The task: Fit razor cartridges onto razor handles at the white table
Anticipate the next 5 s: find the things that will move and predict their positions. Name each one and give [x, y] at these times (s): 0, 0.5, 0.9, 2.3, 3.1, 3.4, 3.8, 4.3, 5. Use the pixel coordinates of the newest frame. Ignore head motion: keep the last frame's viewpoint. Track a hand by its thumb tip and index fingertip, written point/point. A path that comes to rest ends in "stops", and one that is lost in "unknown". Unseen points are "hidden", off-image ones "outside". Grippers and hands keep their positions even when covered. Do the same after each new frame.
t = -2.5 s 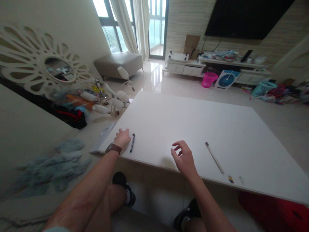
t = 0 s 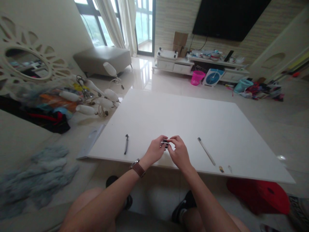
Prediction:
clear tray of black razor cartridges: [165, 144] [166, 144] [166, 145] [166, 145] [164, 144] [164, 142] [147, 128] [140, 137] [151, 147]
left hand: [165, 144]/[169, 140] [167, 145]/[171, 142] [167, 146]/[171, 143] [166, 147]/[170, 144] [166, 138]/[166, 138] [165, 137]/[164, 136] [147, 124]/[146, 123] [142, 141]/[141, 134] [151, 150]/[151, 139]

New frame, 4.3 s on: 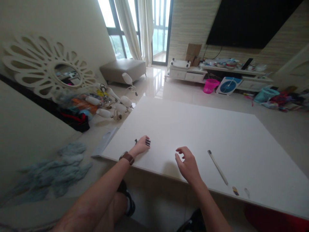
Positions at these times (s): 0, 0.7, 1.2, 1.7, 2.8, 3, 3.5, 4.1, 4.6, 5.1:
grey and black razor handle: [136, 142] [136, 142] [142, 141] [148, 141] [154, 142] [165, 150] [167, 157] [182, 162] stops
clear tray of black razor cartridges: [148, 143] [157, 154] [134, 145] [134, 145] [134, 145] [134, 145] [134, 145] [134, 145] [142, 143] [141, 143]
black razor cartridge: hidden hidden [134, 142] [134, 142] [134, 142] [134, 142] [134, 142] [134, 142] [142, 140] [142, 142]
left hand: [149, 147]/[149, 140] [158, 157]/[158, 146] [136, 147]/[136, 145] [145, 145]/[145, 143] [155, 144]/[156, 144] [172, 154]/[173, 152] [157, 150]/[154, 141] [141, 145]/[141, 140] [139, 142]/[141, 141] [137, 143]/[142, 141]
right hand: [177, 155]/[176, 153] [172, 159]/[170, 157] [173, 159]/[171, 156] [172, 161]/[169, 158] [171, 162]/[169, 159] [172, 155]/[171, 154] [177, 149]/[176, 152] [180, 151]/[178, 154] stops

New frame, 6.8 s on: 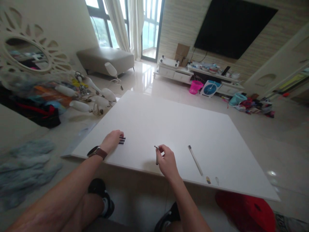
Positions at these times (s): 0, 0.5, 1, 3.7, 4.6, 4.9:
grey and black razor handle: [157, 156] [157, 157] [157, 157] [163, 156] [161, 158] [150, 150]
black razor cartridge: [123, 138] [123, 139] [123, 138] [159, 146] [165, 139] [171, 139]
right hand: [158, 149]/[156, 152] [157, 150]/[155, 153] [157, 150]/[156, 154] [161, 143]/[162, 146] [168, 140]/[169, 137] [172, 140]/[173, 139]

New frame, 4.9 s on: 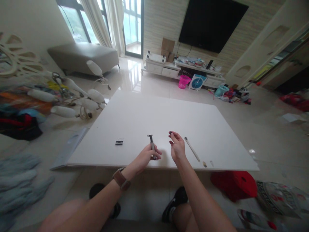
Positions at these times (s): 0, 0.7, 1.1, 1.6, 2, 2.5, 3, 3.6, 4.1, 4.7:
grey and black razor handle: [152, 146] [155, 144] [152, 143] [153, 141] [150, 148] [146, 140] [149, 144] [154, 151] stops
black razor cartridge: [170, 133] [165, 134] [165, 134] [162, 138] [158, 142] [154, 139] [160, 137] [158, 139] stops
left hand: [159, 154]/[158, 151] [158, 143]/[158, 143] [156, 139]/[158, 143] [156, 139]/[157, 144] [157, 140]/[155, 142] [155, 139]/[153, 140] [152, 137]/[155, 142] [157, 140]/[158, 148] stops
right hand: [171, 133]/[171, 133] [166, 135]/[164, 134] [163, 136]/[166, 134] [161, 139]/[162, 138] [157, 142]/[157, 142] [155, 142]/[155, 140] [160, 138]/[161, 137] [160, 138]/[162, 138] [162, 137]/[163, 140] [162, 138]/[163, 142]

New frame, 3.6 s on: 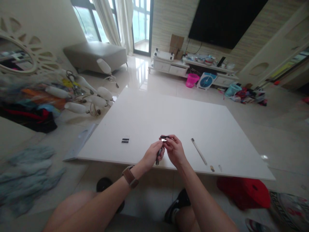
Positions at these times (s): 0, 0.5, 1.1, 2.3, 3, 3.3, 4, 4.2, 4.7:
grey and black razor handle: [159, 152] [159, 153] [158, 153] [158, 145] [158, 144] [159, 145] stops
right hand: [167, 138]/[168, 138] [168, 137]/[169, 141] [169, 139]/[170, 143] [164, 142]/[166, 146] [164, 143]/[165, 147] [165, 144]/[167, 149] [167, 146]/[169, 137] [168, 146]/[170, 136] [171, 140]/[173, 133]

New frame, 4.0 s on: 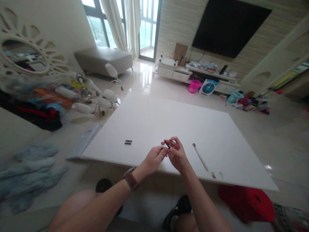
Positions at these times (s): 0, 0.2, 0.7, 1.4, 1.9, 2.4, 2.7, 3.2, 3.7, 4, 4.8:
right hand: [170, 149]/[172, 140] [170, 149]/[173, 139] [173, 144]/[175, 137] [175, 143]/[175, 136] [167, 148]/[166, 141] [167, 149]/[166, 143] [166, 148]/[166, 143] [166, 149]/[165, 144] [166, 151]/[167, 146] [165, 153]/[166, 148] [166, 155]/[166, 148]

